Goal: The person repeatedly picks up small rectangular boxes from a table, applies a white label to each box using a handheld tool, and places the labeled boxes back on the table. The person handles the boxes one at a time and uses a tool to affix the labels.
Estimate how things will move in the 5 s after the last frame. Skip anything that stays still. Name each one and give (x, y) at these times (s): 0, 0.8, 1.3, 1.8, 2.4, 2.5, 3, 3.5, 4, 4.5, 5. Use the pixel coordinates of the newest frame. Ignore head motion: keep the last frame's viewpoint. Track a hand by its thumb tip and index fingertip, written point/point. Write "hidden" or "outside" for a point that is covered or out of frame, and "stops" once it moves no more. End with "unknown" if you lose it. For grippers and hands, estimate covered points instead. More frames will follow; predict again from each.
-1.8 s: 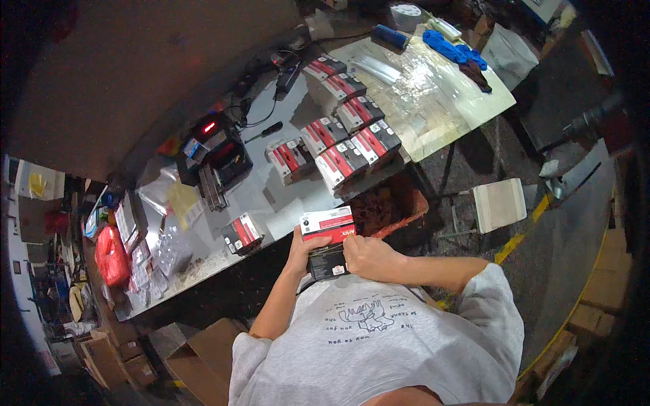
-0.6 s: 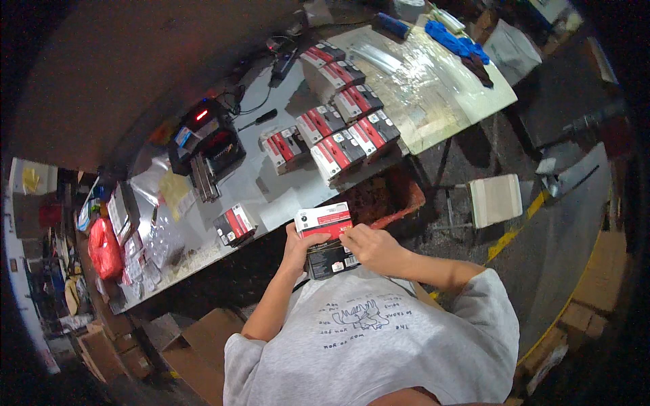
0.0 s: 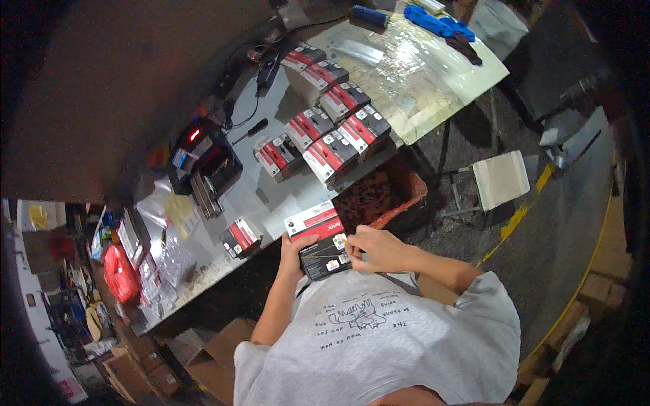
stack of red, black and white cards: (318, 240) (244, 219) (227, 286) (204, 272) (257, 250) (263, 250) (274, 213) (269, 206) (267, 207) (258, 206) (258, 206)
yellow rubber band: (340, 252) (333, 239) (353, 223) (419, 199) hidden hidden hidden hidden hidden hidden hidden
left hand: (316, 236)/(308, 226) (222, 223)/(230, 200) (211, 298)/(211, 277) (194, 288)/(191, 273) (245, 258)/(251, 243) (253, 254)/(258, 245) (282, 213)/(274, 208) (278, 215)/(278, 217) (277, 217)/(283, 213) (288, 221)/(296, 222) (275, 149)/(265, 160)
right hand: (353, 260)/(355, 254) (373, 262)/(378, 261) (397, 176)/(401, 188) (413, 204)/(419, 206) (393, 196)/(393, 184) (391, 199)/(395, 179) (372, 232)/(372, 225) (351, 249)/(350, 240) (361, 238)/(357, 230) (337, 216)/(339, 210) (309, 186)/(311, 182)

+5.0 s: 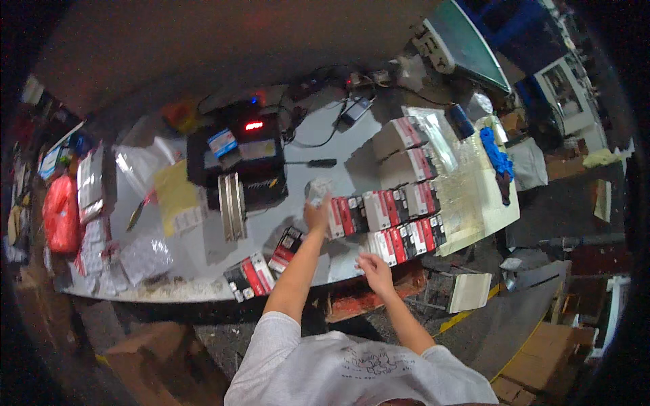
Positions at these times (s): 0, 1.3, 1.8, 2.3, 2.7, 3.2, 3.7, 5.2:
stack of red, black and white cards: (346, 216) (341, 218) (337, 183) (334, 176) (338, 177) (320, 208) stops
stack of red, black and white cards: (385, 208) (385, 208) (385, 208) (385, 208) (385, 208) (385, 208) (382, 204) (366, 141)
stack of red, black and white cards: (392, 245) (392, 245) (392, 245) (392, 245) (393, 245) (390, 245) (388, 245) (375, 169)
crumpled white cloth: (318, 191) (306, 169) stops
left hand: (330, 197)/(306, 196) (331, 221)/(321, 222) (331, 181)/(309, 189) (330, 172)/(316, 179) (352, 179)/(341, 153) (334, 214)/(322, 189) (382, 205)/(373, 205) (366, 138)/(355, 117)
right hand: (361, 261)/(360, 256) (361, 302)/(358, 299) (360, 306)/(356, 302) (387, 289)/(384, 287) (391, 256)/(381, 257) (388, 257)/(378, 255) (387, 256)/(379, 255) (378, 175)/(365, 173)

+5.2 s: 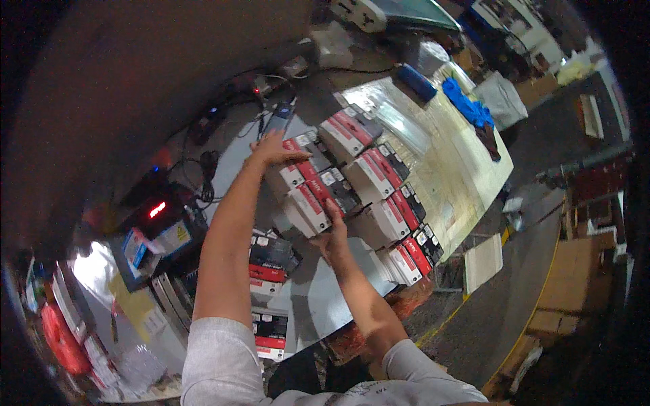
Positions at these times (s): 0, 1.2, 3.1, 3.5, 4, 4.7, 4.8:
stack of red, black and white cards: (233, 379) (233, 379) (233, 379) (207, 405) outside outside outside
stack of red, black and white cards: (272, 264) (263, 255) (341, 242) stops
left hand: (301, 156)/(279, 133) (263, 259)/(261, 263) (280, 346)/(278, 343) (240, 360)/(250, 356) (247, 362)/(249, 357) (265, 396)/(256, 386) outside/(263, 397)
right hand: (330, 202)/(315, 201) (266, 245)/(288, 249) (262, 323)/(269, 296) (251, 323)/(249, 312) (234, 348)/(239, 332) (248, 399)/(249, 382) outside

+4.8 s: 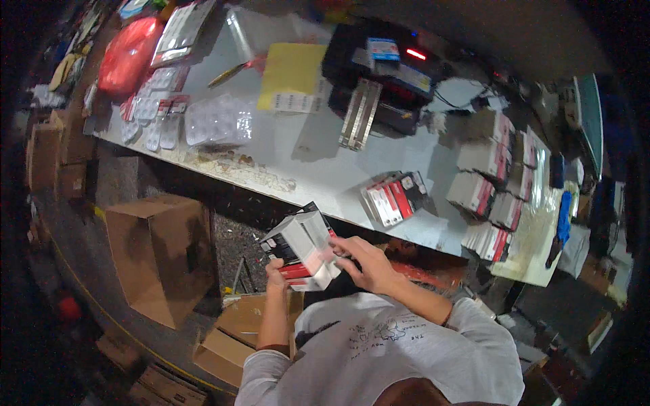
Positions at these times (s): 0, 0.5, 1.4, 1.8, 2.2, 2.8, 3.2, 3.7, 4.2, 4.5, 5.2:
stack of red, black and white cards: (303, 250) (425, 329) (431, 348) (423, 311) (457, 312) (475, 304) (475, 296) (473, 305) (458, 316) (450, 349) (431, 331)
yellow rubber band: hidden hidden hidden (419, 334) (437, 322) (474, 336) (457, 340) (509, 333) (491, 367) (479, 387) (495, 386)
left hand: (289, 262)/(293, 245) (348, 279)/(372, 258) (355, 311)/(376, 279) (373, 283)/(393, 261) (405, 283)/(434, 255) (436, 273)/(466, 242) (414, 282)/(444, 230) (416, 285)/(435, 250) (419, 287)/(436, 254) (411, 313)/(443, 269) (418, 285)/(426, 264)
right hand: (340, 261)/(334, 242) (421, 327)/(426, 318) (408, 356)/(420, 345) (411, 338)/(425, 344) (432, 330)/(439, 332) (471, 349)/(472, 354) (447, 367)/(451, 367) (517, 340)/(511, 340) (521, 352)/(512, 353) (494, 381)/(481, 380) (525, 368)/(509, 369)

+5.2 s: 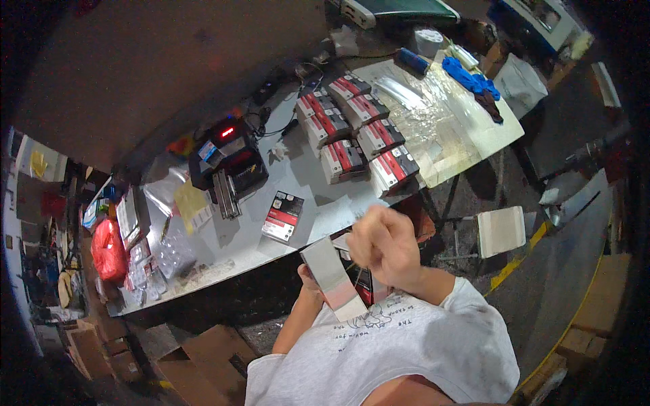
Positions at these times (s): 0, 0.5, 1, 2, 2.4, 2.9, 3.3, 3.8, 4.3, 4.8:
stack of red, black and white cards: (342, 279) (320, 282) (308, 232) (312, 234) (324, 252) (320, 256) (332, 268) (330, 262) (339, 284) (345, 290)
yellow rubber band: (357, 274) (372, 302) (357, 261) hidden hidden hidden hidden hidden hidden hidden
yellow rubber band: hidden hidden hidden hidden hidden (316, 257) (331, 261) (327, 247) (362, 248) (327, 235)
left hand: (314, 257)/(332, 238) (288, 263)/(316, 246) (277, 235)/(296, 209) (275, 230)/(289, 218) (301, 236)/(312, 230) (300, 238)/(305, 230) (316, 260)/(321, 239) (307, 251)/(321, 236) (341, 283)/(353, 255) (348, 305)/(364, 239)
right hand: (371, 224)/(370, 244) (388, 327)/(387, 326) (349, 291)/(357, 302) (388, 221)/(389, 216) (341, 253)/(332, 241) (337, 258)/(324, 246) (343, 244)/(363, 243) (342, 238)/(365, 232) (370, 251)/(390, 246) (304, 197)/(334, 200)

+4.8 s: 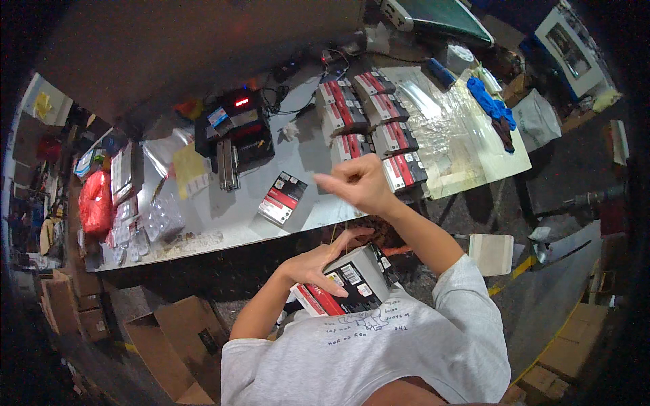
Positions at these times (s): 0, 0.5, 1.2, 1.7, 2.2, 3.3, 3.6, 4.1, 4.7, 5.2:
stack of red, black and white cards: (342, 284) (329, 284) (327, 273) (324, 275) (331, 277) (314, 281) (303, 281) (330, 288) (288, 288) (280, 295)
yellow rubber band: (336, 225) (385, 251) hidden hidden hidden hidden hidden hidden hidden hidden
yellow rubber band: hidden hidden hidden hidden (336, 269) (357, 238) (362, 238) (367, 237) (370, 236) (374, 224)
left hand: (345, 300)/(369, 236) (325, 303)/(347, 246) (311, 277)/(323, 239) (316, 279)/(313, 242) (328, 282)/(325, 245) (298, 289)/(306, 245) (278, 281)/(290, 252) (309, 297)/(329, 255) (253, 290)/(268, 267) (243, 297)/(258, 277)
right hand: (321, 182)/(350, 192) (395, 234)/(418, 239) (411, 208)/(417, 202) (339, 273)/(353, 264) (347, 268)/(356, 263) (353, 206)/(360, 209) (348, 252)/(318, 235) (380, 157)/(358, 162) (374, 234)/(376, 231) (381, 231)/(385, 229)

